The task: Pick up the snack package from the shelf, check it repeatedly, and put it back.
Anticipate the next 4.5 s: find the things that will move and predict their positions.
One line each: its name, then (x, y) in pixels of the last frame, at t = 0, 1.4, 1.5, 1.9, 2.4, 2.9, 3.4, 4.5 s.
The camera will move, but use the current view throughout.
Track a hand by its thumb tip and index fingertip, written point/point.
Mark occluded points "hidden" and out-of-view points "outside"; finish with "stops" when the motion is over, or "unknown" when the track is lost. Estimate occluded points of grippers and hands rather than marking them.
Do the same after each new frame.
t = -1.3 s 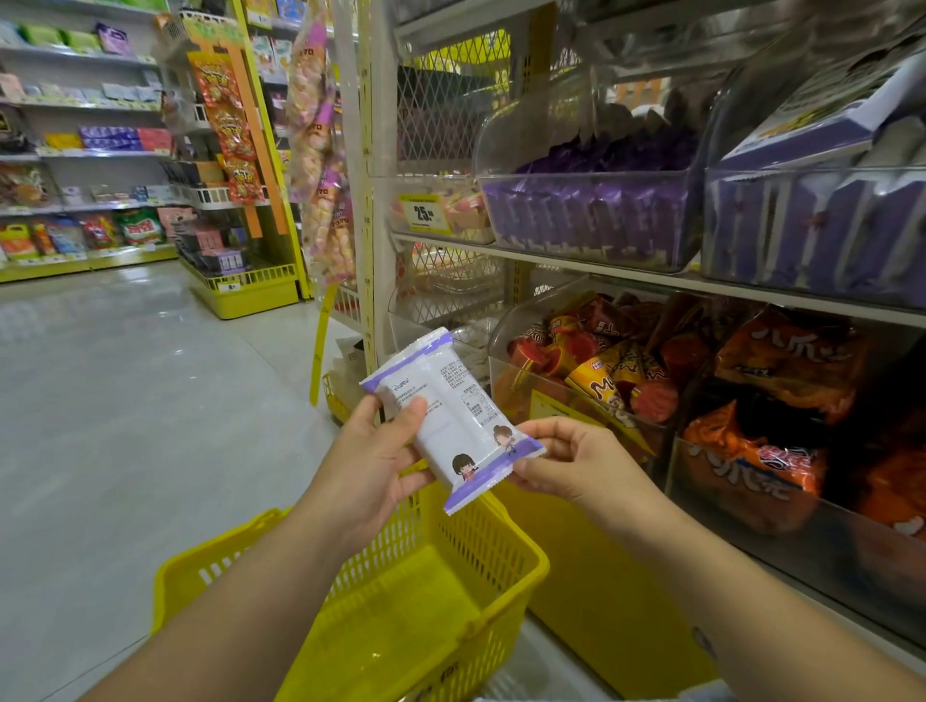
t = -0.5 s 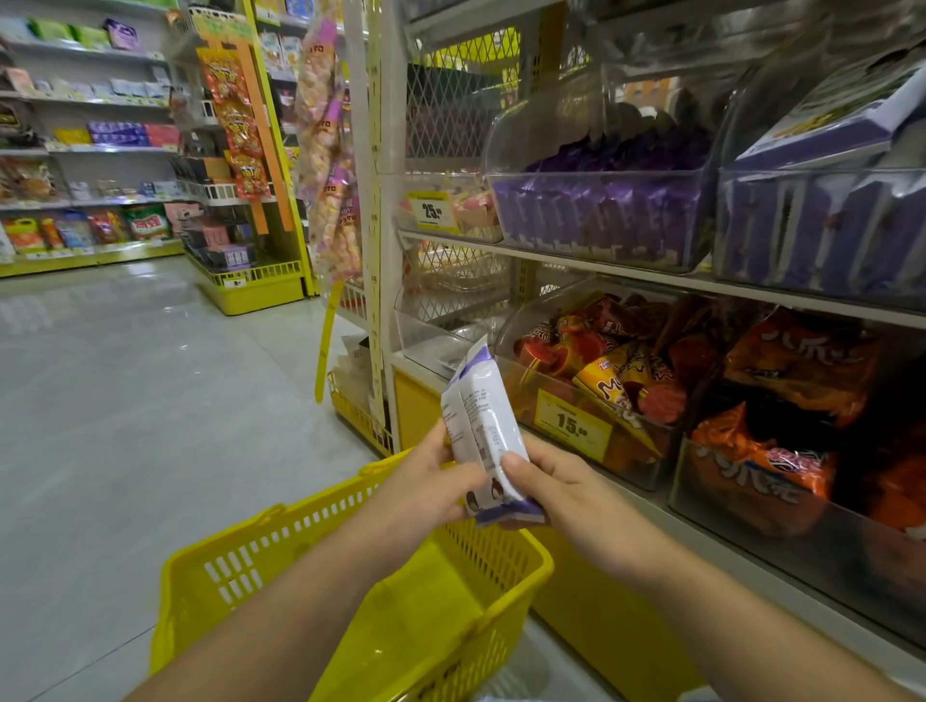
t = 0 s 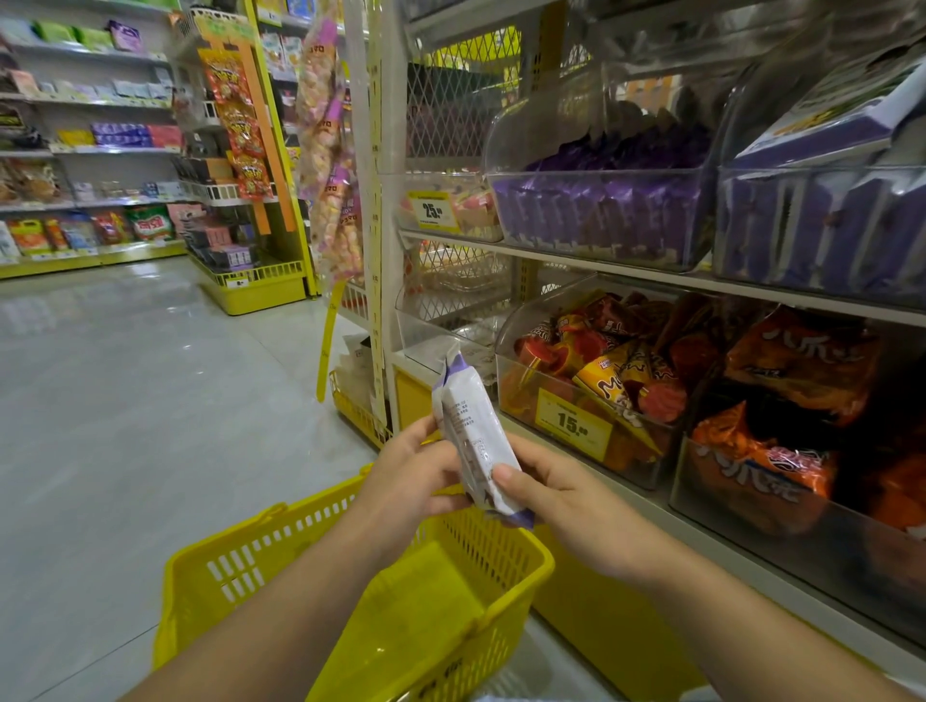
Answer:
white and purple seaweed roll packet: (479, 439) (778, 90) (779, 56) outside outside (864, 20) (844, 31) (851, 13)
white and purple seaweed roll packet: (839, 110) (922, 57) (896, 70) (842, 47) (892, 45) (888, 65) (883, 64) (870, 94)
left hand: (471, 461)/(472, 415) (763, 52)/outside (762, 12)/outside outside outside (875, 44)/outside (853, 30)/outside outside
right hand: (490, 467)/(455, 434) (907, 112)/(868, 69) (887, 131)/(847, 80) (876, 81)/(821, 55) (899, 46)/outside (911, 15)/outside (903, 16)/(878, 0) (884, 25)/(884, 38)

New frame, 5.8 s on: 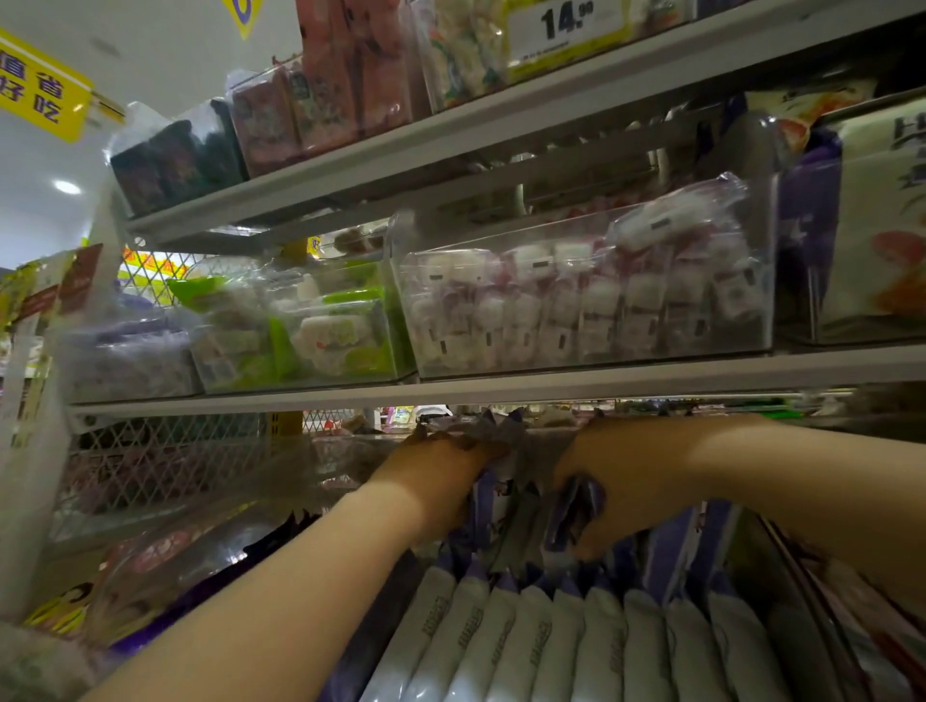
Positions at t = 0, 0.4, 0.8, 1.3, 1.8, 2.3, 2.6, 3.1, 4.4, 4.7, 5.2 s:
white and purple seaweed roll packet: (492, 485) (507, 465) (515, 474) (491, 499) (488, 494) (488, 494) hidden hidden hidden hidden hidden
white and purple seaweed roll packet: (570, 510) (571, 507) (606, 511) (610, 549) (628, 535) (594, 513) (480, 499) (449, 512) outside outside outside
left hand: (464, 500)/(514, 438) (527, 549)/(572, 476) (561, 576)/(566, 465) (550, 582)/(552, 530) (577, 570)/(565, 535) (557, 531)/(569, 518) (439, 523)/(466, 500) (393, 532)/(418, 503) outside outside outside
right hand: (562, 552)/(541, 503) (573, 518)/(560, 482) (567, 485)/(571, 477) (572, 541)/(574, 514) outside/(593, 472) (635, 583)/(648, 454) (630, 565)/(631, 511) (627, 539)/(635, 522) outside outside outside

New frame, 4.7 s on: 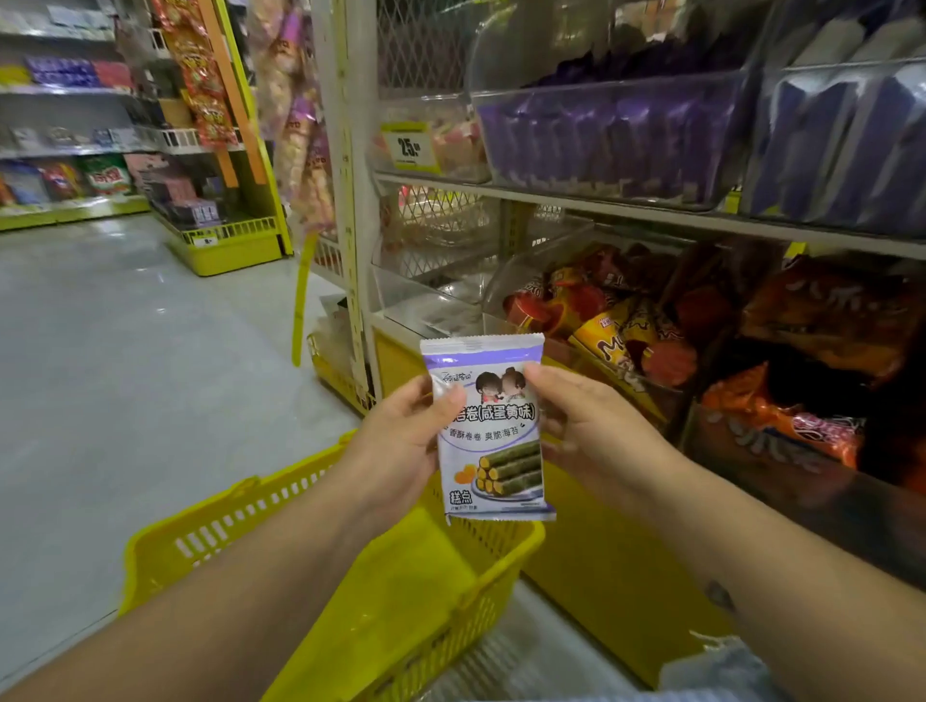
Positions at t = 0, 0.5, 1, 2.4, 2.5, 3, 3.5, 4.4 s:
white and purple seaweed roll packet: (489, 427) (509, 440) (498, 429) (537, 356) (514, 361) (516, 391) (464, 358) (521, 387)
left hand: (463, 396)/(475, 377) (475, 384)/(493, 377) (444, 353)/(467, 354) (514, 410)/(504, 345) (521, 410)/(513, 349) (492, 446)/(506, 387) (445, 388)/(459, 357) (487, 403)/(488, 349)
right hand: (516, 372)/(490, 377) (539, 360)/(529, 380) (520, 415)/(490, 439) (543, 366)/(520, 348) (535, 373)/(500, 344) (540, 375)/(554, 308) (551, 375)/(511, 360) (523, 386)/(527, 380)

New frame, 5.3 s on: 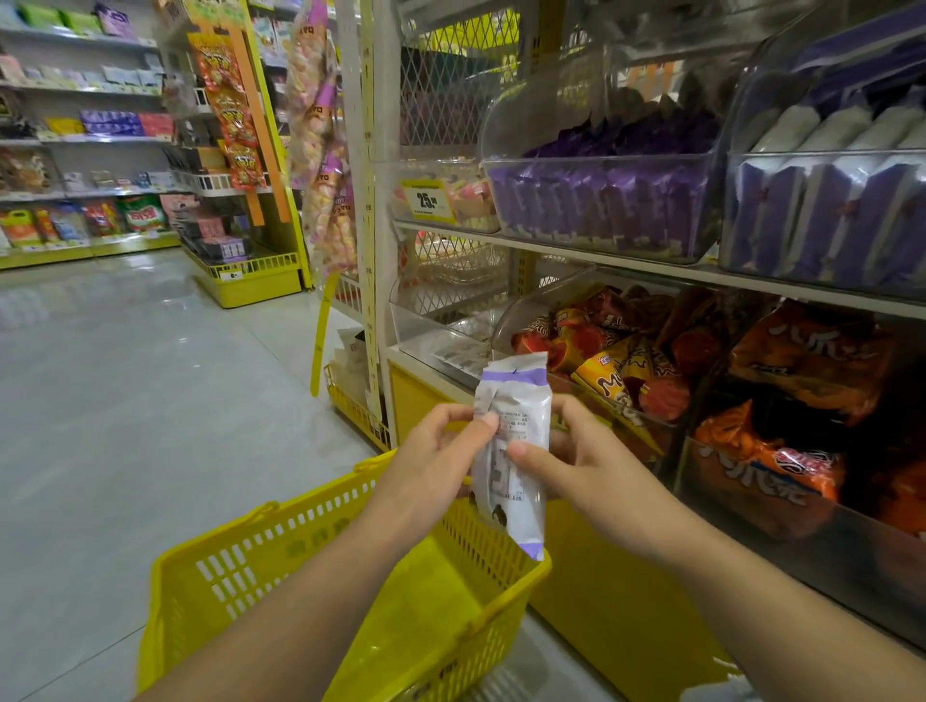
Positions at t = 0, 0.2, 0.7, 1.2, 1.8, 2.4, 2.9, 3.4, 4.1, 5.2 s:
white and purple seaweed roll packet: (512, 449) (550, 398) (852, 1) outside outside outside (864, 1) (906, 3) outside hidden
white and purple seaweed roll packet: hidden hidden hidden hidden hidden hidden outside outside outside (532, 394)
left hand: (491, 413)/(496, 412) (518, 420)/(521, 352) outside outside outside (873, 5)/outside (862, 43)/outside (920, 32)/outside (886, 85)/outside (519, 413)/(514, 360)
right hand: (509, 442)/(509, 406) (567, 394)/(571, 330) (891, 59)/outside outside (898, 74)/(925, 12) outside outside outside outside (569, 335)/(536, 351)

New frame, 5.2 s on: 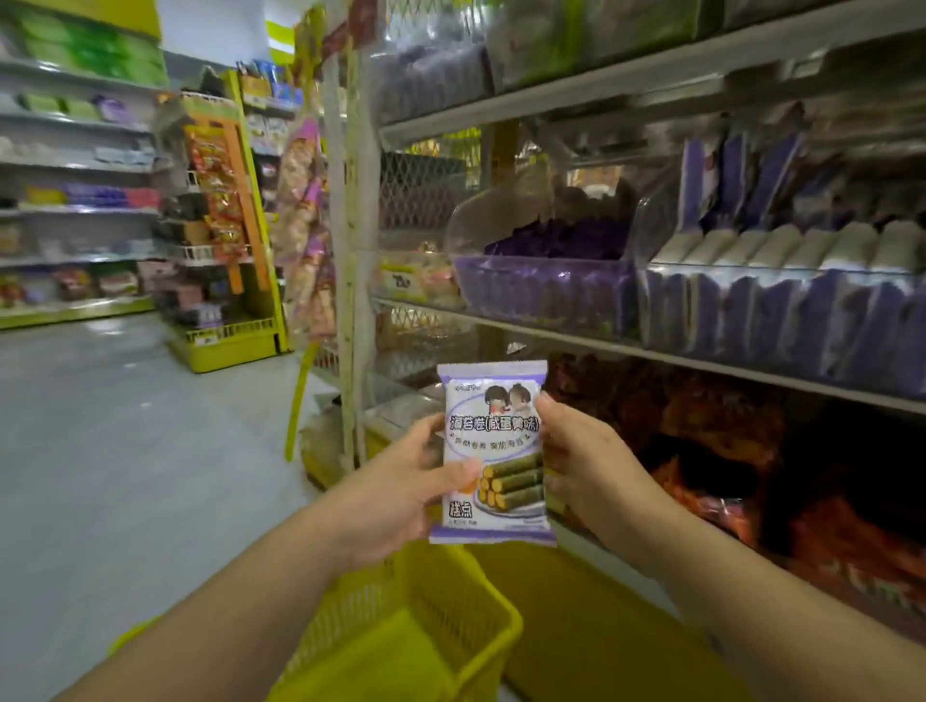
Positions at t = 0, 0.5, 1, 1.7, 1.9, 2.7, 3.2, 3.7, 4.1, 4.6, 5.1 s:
white and purple seaweed roll packet: (493, 453) (487, 498) (487, 544) (491, 505) (489, 473) (479, 491) (469, 516) (479, 508) (487, 502) (494, 491) (515, 481)
left hand: (482, 470)/(479, 423) (474, 521)/(467, 465) (453, 467)/(472, 476) (469, 515)/(483, 491) (468, 489)/(454, 444) (461, 485)/(433, 422) (450, 512)/(443, 442) (457, 497)/(449, 442) (493, 551)/(447, 437) (485, 502)/(468, 437) (500, 500)/(499, 440)
right hand: (522, 402)/(498, 415) (514, 454)/(492, 453) (508, 462)/(482, 491) (504, 506)/(475, 520) (493, 494)/(480, 473) (477, 516)/(493, 459) (470, 523)/(452, 457) (485, 511)/(465, 456) (493, 506)/(466, 457) (513, 461)/(471, 470) (531, 451)/(504, 453)

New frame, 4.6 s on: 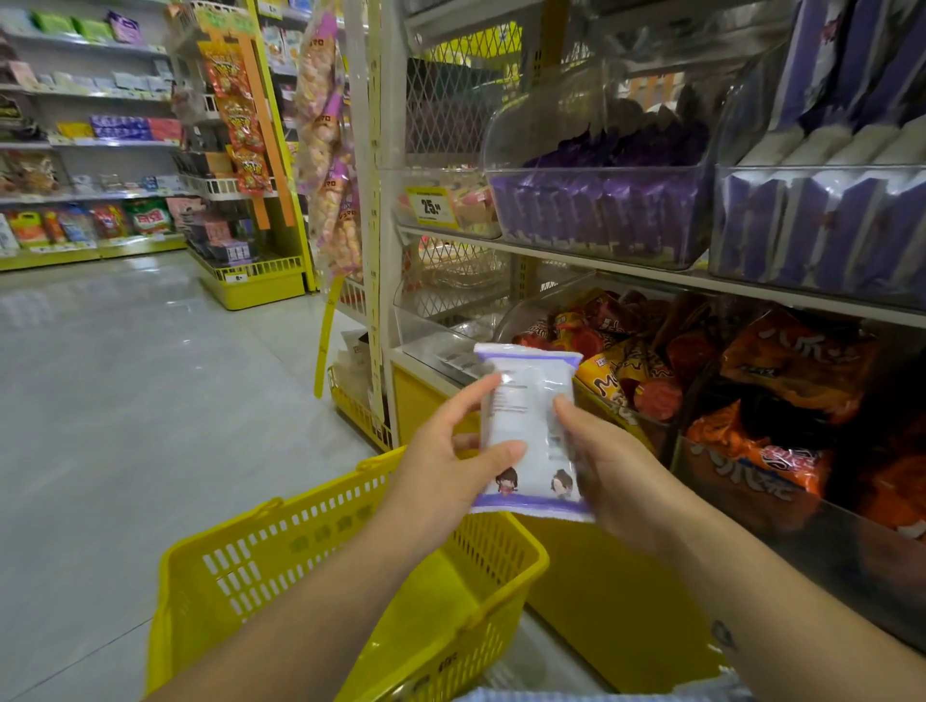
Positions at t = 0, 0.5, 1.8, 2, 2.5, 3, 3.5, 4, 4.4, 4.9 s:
white and purple seaweed roll packet: (530, 431) (553, 422) outside outside outside outside outside outside outside hidden
left hand: (519, 443)/(503, 374) (537, 441)/(537, 378) outside outside outside outside outside outside outside outside
right hand: (551, 401)/(504, 409) (571, 391)/(540, 393) outside outside outside outside outside outside outside outside

